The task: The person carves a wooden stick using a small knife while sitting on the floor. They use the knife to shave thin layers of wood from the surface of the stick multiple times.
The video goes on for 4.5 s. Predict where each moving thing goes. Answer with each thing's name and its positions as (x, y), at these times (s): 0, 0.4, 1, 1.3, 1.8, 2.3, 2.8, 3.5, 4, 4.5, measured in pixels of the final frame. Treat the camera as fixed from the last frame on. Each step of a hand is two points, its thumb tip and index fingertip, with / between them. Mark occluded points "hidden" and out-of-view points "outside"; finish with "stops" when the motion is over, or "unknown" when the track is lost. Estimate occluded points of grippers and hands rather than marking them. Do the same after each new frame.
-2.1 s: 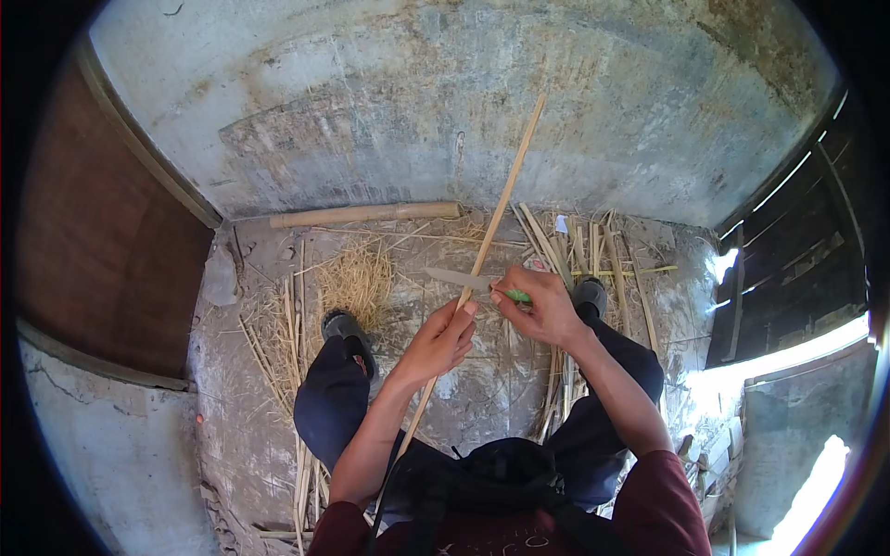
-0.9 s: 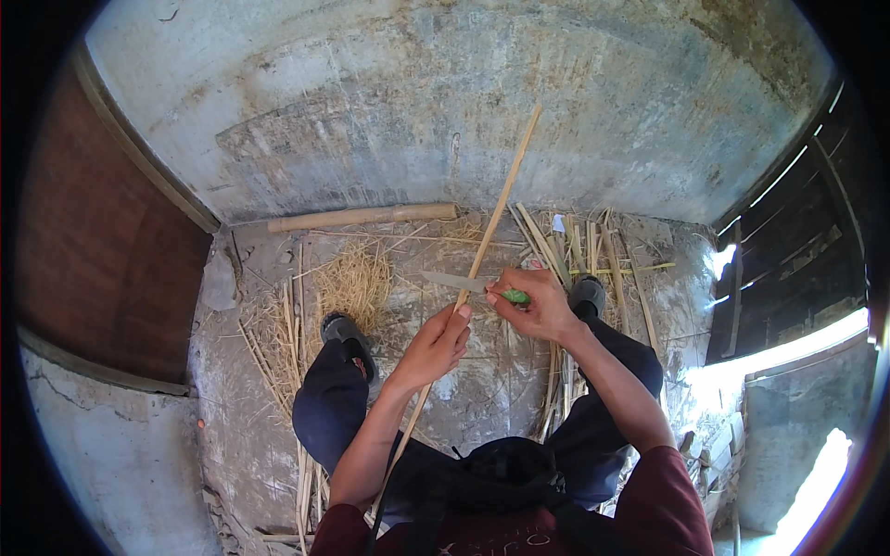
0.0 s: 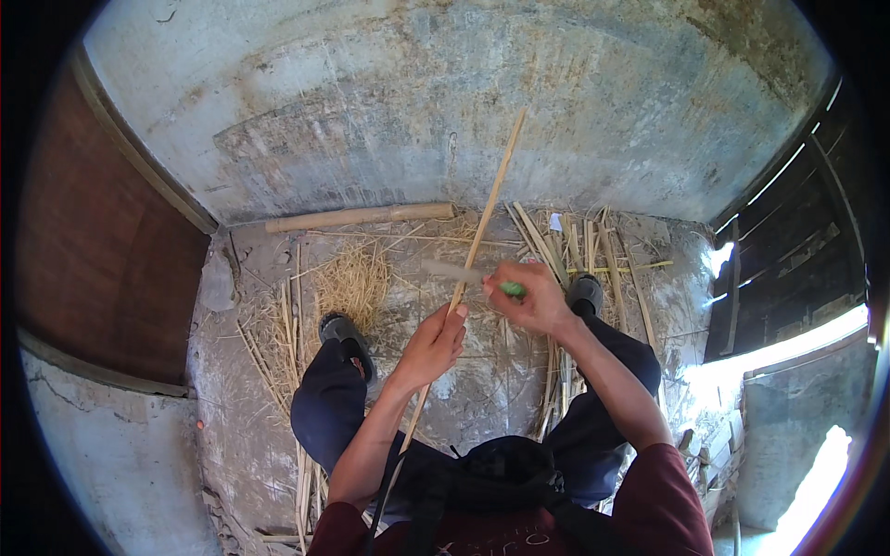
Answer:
small green-handled knife: (478, 278) (488, 265) (471, 289) (479, 276) (490, 256) (488, 261) (489, 262) (494, 252) (492, 255) (487, 264)
left hand: (463, 307)/(462, 328) (469, 312)/(464, 332) (468, 315)/(462, 320) (467, 317)/(458, 327) (470, 321)/(460, 334) (470, 321)/(464, 335) (469, 320)/(461, 336) (471, 327)/(462, 338) (471, 330)/(462, 343) (465, 332)/(455, 346)
right hand: (489, 289)/(496, 288) (503, 274)/(509, 273) (486, 300)/(489, 297) (491, 287)/(500, 285) (501, 274)/(508, 275) (501, 275)/(505, 272) (500, 275)/(507, 272) (508, 264)/(513, 262) (509, 267)/(516, 265) (498, 281)/(505, 279)

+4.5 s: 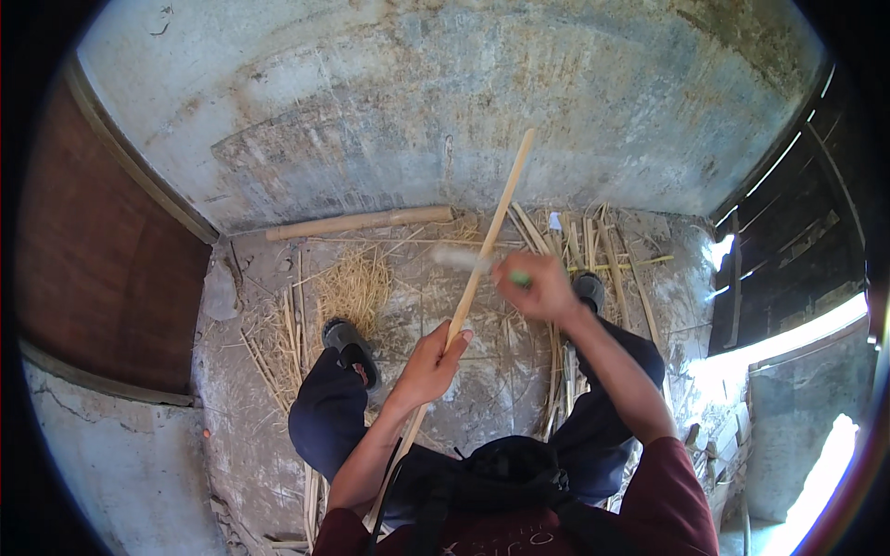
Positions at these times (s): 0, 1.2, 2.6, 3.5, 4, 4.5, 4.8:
long bamboo stick: (459, 318) (477, 339) (459, 320) (447, 312) (466, 312) (461, 305) (456, 301)
small green-handled knife: (485, 265) (562, 189) (570, 195) (555, 210) (546, 254) (557, 227) (506, 268)
left hand: (466, 334)/(456, 348) (483, 359)/(469, 368) (470, 339)/(459, 351) (456, 325)/(438, 327) (476, 326)/(464, 334) (451, 308)/(474, 320) (450, 307)/(471, 316)
right hand: (496, 282)/(503, 279) (570, 195)/(580, 201) (582, 197)/(571, 201) (567, 216)/(565, 219) (555, 258)/(555, 247) (549, 227)/(552, 212) (507, 277)/(498, 257)

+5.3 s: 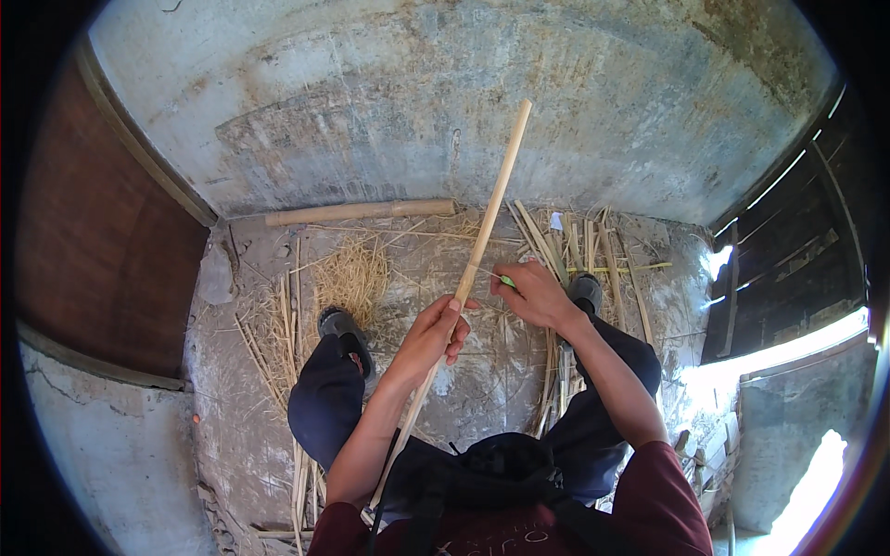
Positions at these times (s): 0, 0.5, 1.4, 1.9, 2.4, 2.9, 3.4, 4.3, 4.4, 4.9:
long bamboo stick: (462, 295) (464, 297) (467, 302) (467, 304) (470, 309) (471, 310) (469, 316) (479, 329) stops
small green-handled knife: (496, 275) (492, 283) (493, 268) (494, 270) (504, 256) (516, 244) (526, 226) (555, 206) (555, 201) (575, 175)
left hand: (458, 301)/(476, 307) (464, 308)/(462, 313) (466, 315)/(460, 318) (468, 319)/(460, 322) (469, 323)/(463, 330) (469, 329)/(459, 332) (467, 333)/(457, 338) (475, 348)/(464, 349) stops
right hand: (502, 286)/(498, 283) (492, 291)/(492, 279) (500, 279)/(499, 269) (503, 274)/(500, 266) (513, 262)/(509, 252) (521, 251)/(517, 239) (536, 234)/(531, 225) (564, 214)/(560, 209) (568, 209)/(564, 204) (587, 187)/(586, 185)

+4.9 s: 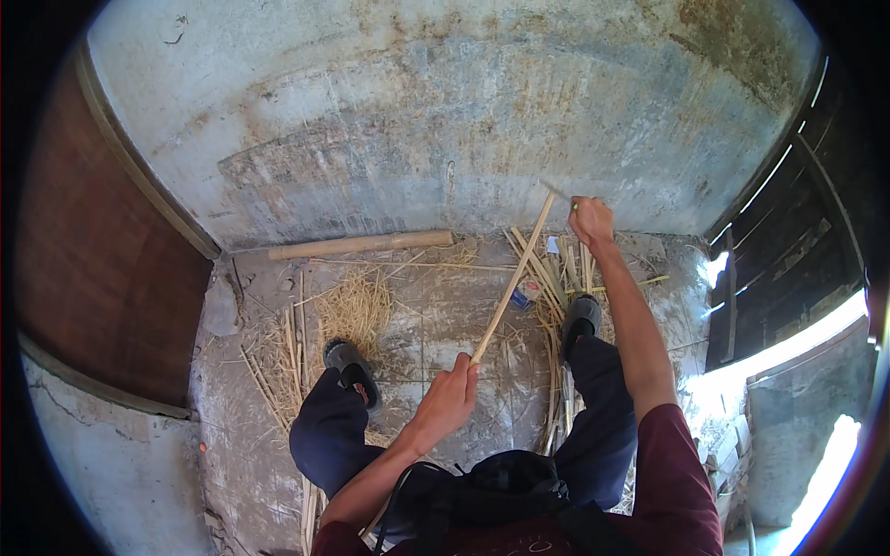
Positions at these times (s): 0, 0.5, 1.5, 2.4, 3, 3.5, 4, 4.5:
long bamboo stick: (480, 352) (458, 332) (466, 325) (467, 327) (470, 327) (475, 329) (466, 326) (467, 328)
small green-handled knife: (565, 199) (598, 218) (491, 301) (487, 313) (501, 293) (519, 258) (484, 314) (483, 316)
left hand: (479, 370)/(469, 372) (456, 345)/(450, 354) (465, 331)/(481, 339) (470, 336)/(470, 330) (472, 340)/(474, 337) (476, 345)/(475, 345) (473, 339)/(465, 338) (472, 341)/(462, 334)
right hand: (578, 210)/(576, 207) (593, 232)/(597, 240) (501, 307)/(496, 297) (500, 316)/(493, 307) (503, 302)/(501, 297) (526, 266)/(523, 262) (494, 319)/(488, 311) (493, 322)/(486, 310)

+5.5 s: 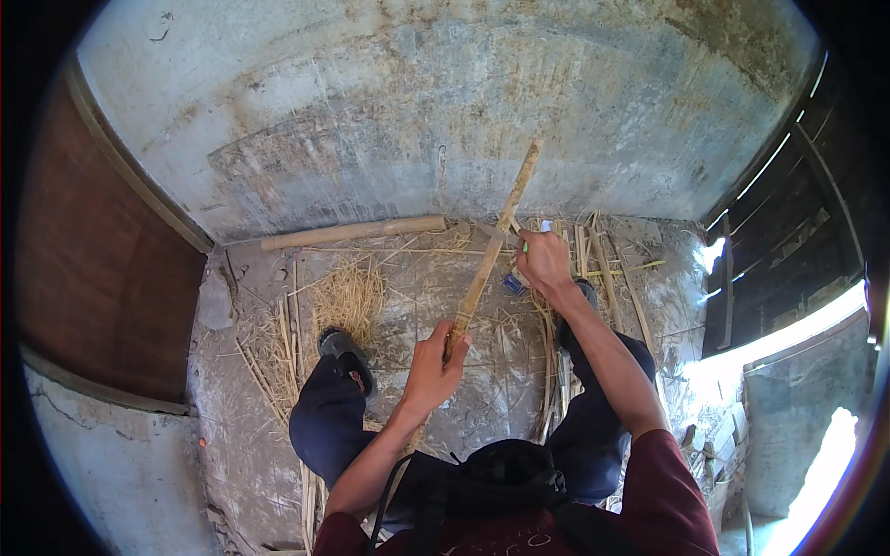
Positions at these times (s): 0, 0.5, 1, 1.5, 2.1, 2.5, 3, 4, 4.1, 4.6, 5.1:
long bamboo stick: (462, 321) (464, 326) (470, 334) (451, 316) (453, 315) (449, 313) (443, 309) (443, 310) (445, 311) (449, 315) (453, 316)
small green-handled knife: (513, 240) (538, 213) (571, 200) (566, 196) (490, 256) (476, 285) (454, 303) (465, 295) (473, 279) (476, 270) (485, 261)
left hand: (468, 338)/(459, 334) (469, 345)/(458, 345) (474, 352)/(465, 353) (449, 328)/(456, 343) (439, 310)/(468, 345) (444, 313)/(467, 341) (443, 311)/(458, 330) (445, 317)/(448, 341) (446, 317)/(449, 340) (453, 322)/(451, 345) (456, 326)/(455, 343)
right hand: (526, 248)/(522, 241) (551, 224)/(548, 218) (574, 215)/(574, 214) (562, 208)/(572, 200) (498, 271)/(504, 258) (486, 296)/(486, 281) (474, 318)/(468, 303) (482, 303)/(482, 296) (484, 298)/(483, 291) (487, 287)/(488, 279) (493, 274)/(496, 268)

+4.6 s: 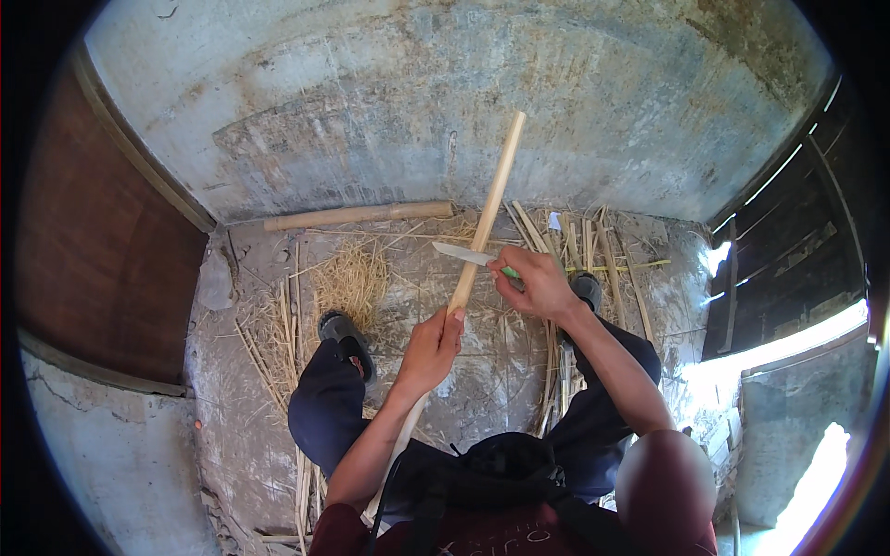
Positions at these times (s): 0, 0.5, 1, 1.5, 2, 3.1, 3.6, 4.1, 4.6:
long bamboo stick: (458, 304) (461, 306) (463, 308) (466, 311) (473, 315) (479, 312) (468, 306) (457, 301) (464, 302)
small green-handled knife: (487, 260) (497, 250) (489, 260) (500, 246) (516, 226) (523, 235) (496, 271) (481, 284) (504, 247)
left hand: (461, 312)/(457, 335) (464, 316)/(461, 334) (466, 319)/(461, 340) (468, 324)/(463, 341) (472, 327)/(465, 348) (478, 326)/(473, 349) (468, 312)/(468, 341) (466, 311)/(463, 334) (465, 312)/(460, 342)
right hand: (498, 277)/(499, 269) (504, 265)/(508, 258) (506, 268)/(509, 260) (519, 253)/(522, 245) (531, 234)/(535, 229) (537, 247)/(537, 238) (510, 286)/(508, 275) (494, 300)/(493, 293) (513, 265)/(515, 260)

